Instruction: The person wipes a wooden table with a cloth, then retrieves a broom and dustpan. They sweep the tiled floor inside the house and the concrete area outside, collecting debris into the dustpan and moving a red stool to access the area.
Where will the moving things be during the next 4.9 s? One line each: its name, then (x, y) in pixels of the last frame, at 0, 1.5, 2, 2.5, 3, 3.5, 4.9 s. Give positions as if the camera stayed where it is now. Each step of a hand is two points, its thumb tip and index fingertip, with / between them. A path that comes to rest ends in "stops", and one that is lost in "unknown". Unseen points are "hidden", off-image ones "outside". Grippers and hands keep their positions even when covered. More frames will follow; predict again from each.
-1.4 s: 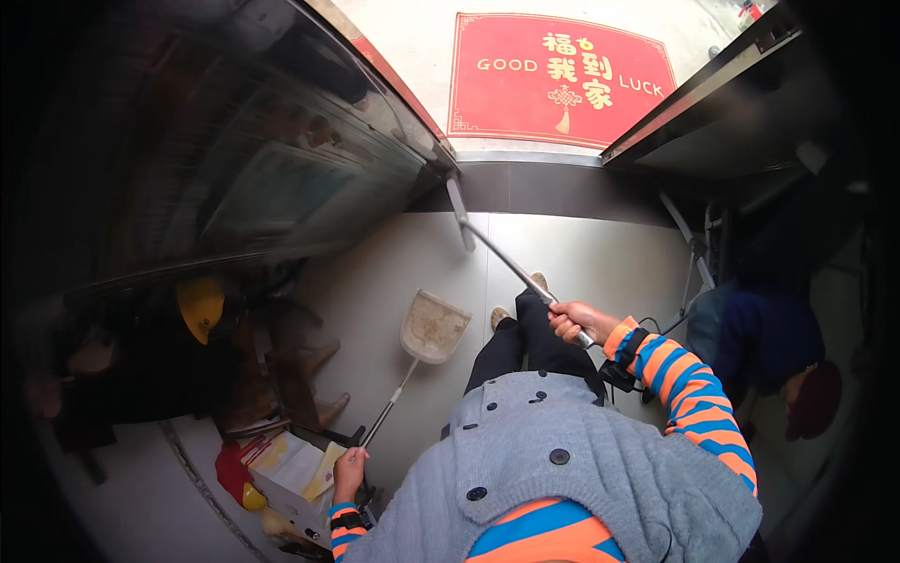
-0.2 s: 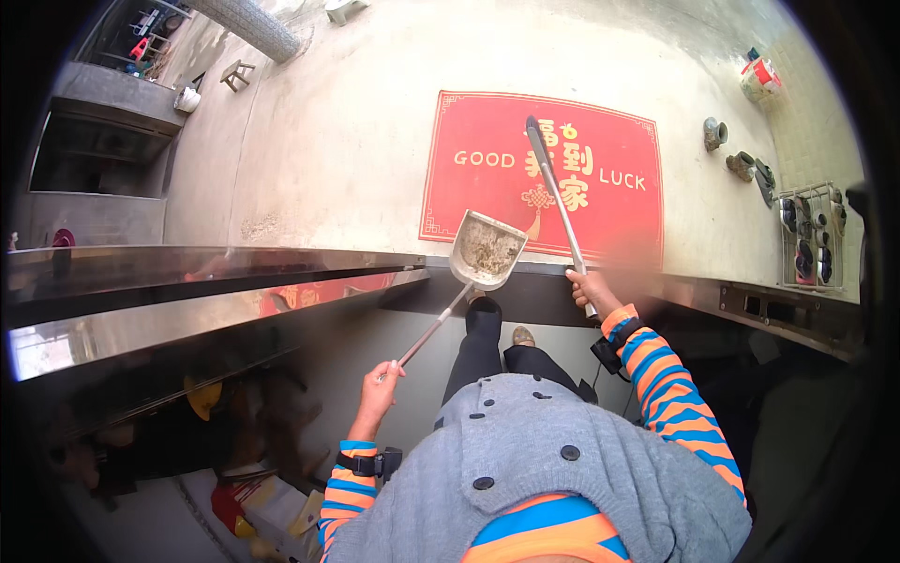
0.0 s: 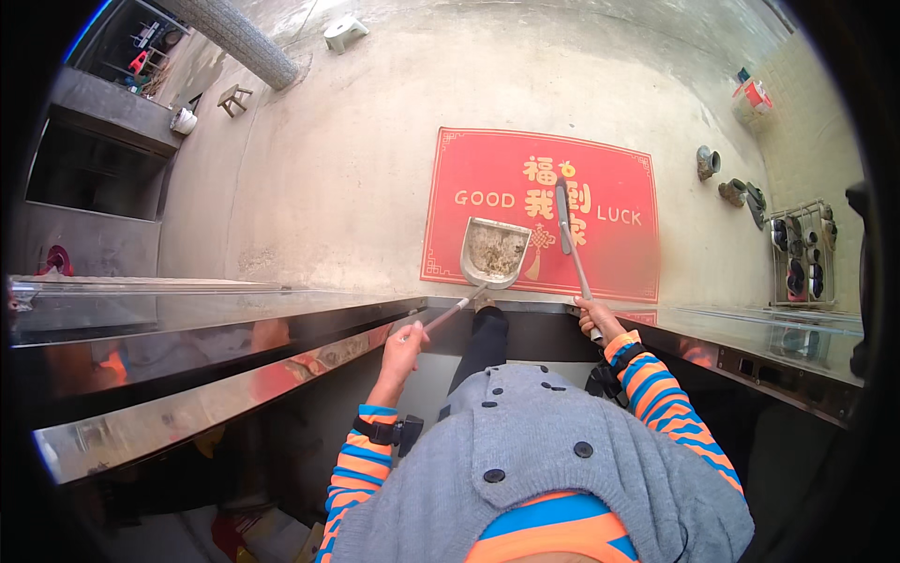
long-handled beige dustpan: (494, 255) (251, 196) (228, 155) (237, 76) (270, 16) outside outside
broom with metal handle: (574, 253) (328, 128) (305, 112) (303, 63) (327, 13) outside outside
left hand: (418, 320)/(424, 339) (230, 236)/(238, 240) (208, 185)/(213, 190) (214, 102)/(217, 107) (237, 38)/(237, 43) (256, 14)/(258, 16) outside
right hand: (577, 295)/(585, 303) (355, 130)/(357, 133) (322, 113)/(317, 115) (313, 70)/(306, 72) (326, 26)/(322, 28) outside outside

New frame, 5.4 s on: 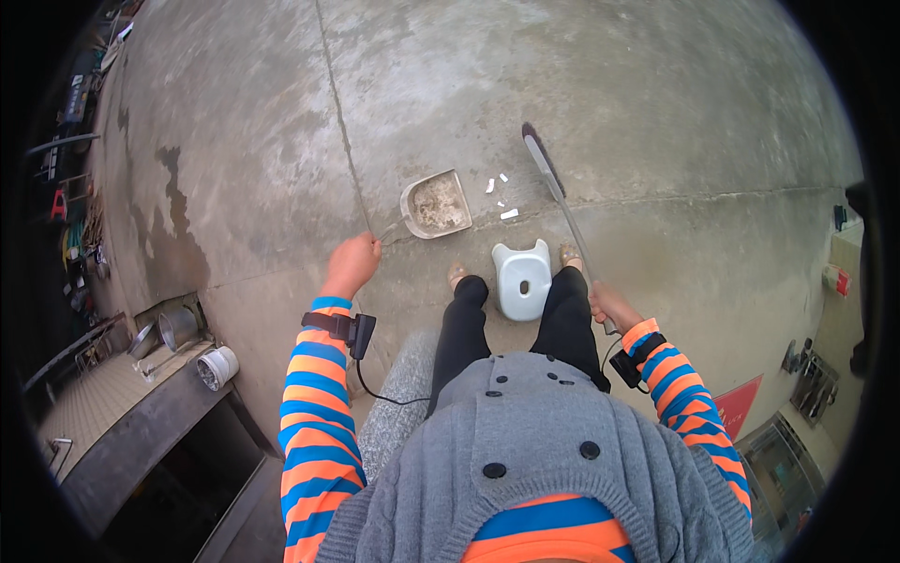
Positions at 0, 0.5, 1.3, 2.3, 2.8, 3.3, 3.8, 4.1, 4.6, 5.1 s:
long-handled beige dustpan: (435, 205) (431, 192) (421, 187) (415, 186) (411, 185) (413, 191) (447, 346) (507, 496) (516, 518) (467, 524)
broom with metal handle: (570, 221) (505, 227) (495, 212) (513, 190) (507, 222) (589, 205) (584, 168) (543, 250) (503, 430) (429, 481)
left hand: (377, 241)/(372, 243) (393, 197)/(385, 202) (378, 195)/(373, 200) (370, 193)/(365, 198) (364, 191)/(362, 194) (355, 285)/(356, 284) (448, 488)/(462, 480) (502, 551)/(515, 545) (537, 536)/(545, 529) (513, 556)/(518, 550)
right hand: (595, 279)/(593, 293) (526, 267)/(524, 277) (549, 274)/(547, 285) (559, 265)/(564, 274) (563, 292)/(572, 291) (636, 263)/(641, 267) (661, 206)/(667, 205) (649, 245)/(652, 230) (539, 399)/(548, 392) (451, 466)/(450, 456)

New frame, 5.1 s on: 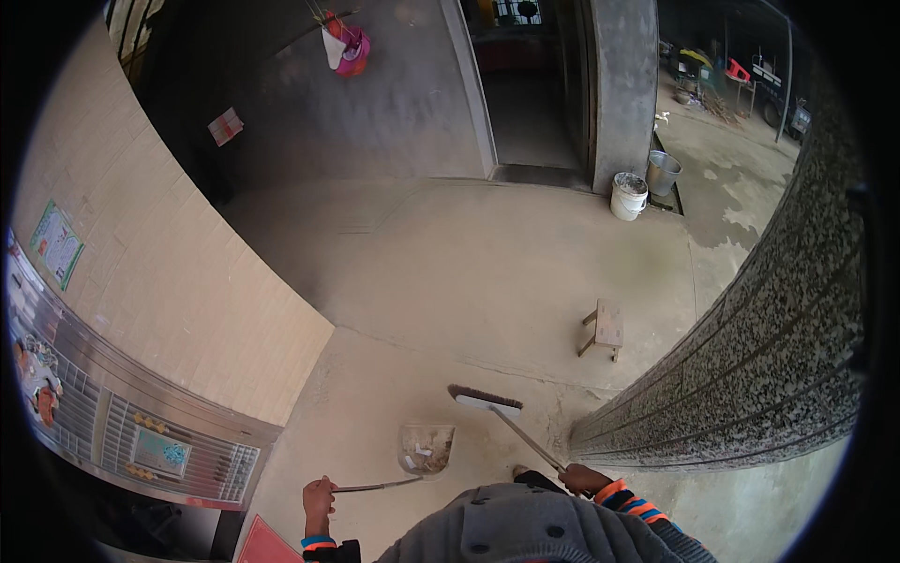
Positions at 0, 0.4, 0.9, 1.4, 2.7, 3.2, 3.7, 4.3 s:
long-handled beige dustpan: (426, 449) (387, 359) (356, 264) (325, 216) (243, 209) (221, 212) (203, 224) (198, 244)
broom with metal handle: (523, 435) (511, 369) (466, 284) (406, 210) (293, 188) (260, 195) (234, 207) (203, 227)
left hand: (324, 476)/(335, 489) (314, 385)/(324, 396) (307, 286)/(315, 297) (289, 238)/(295, 245) (227, 224)/(231, 227) (206, 225)/(209, 228) (193, 235)/(195, 238) (194, 248)/(195, 251)
right hand: (559, 484)/(568, 487) (547, 416)/(553, 417) (499, 288)/(501, 293) (427, 214)/(429, 210) (304, 185)/(304, 183) (268, 190)/(267, 188) (241, 201)/(239, 200) (204, 224)/(204, 226)

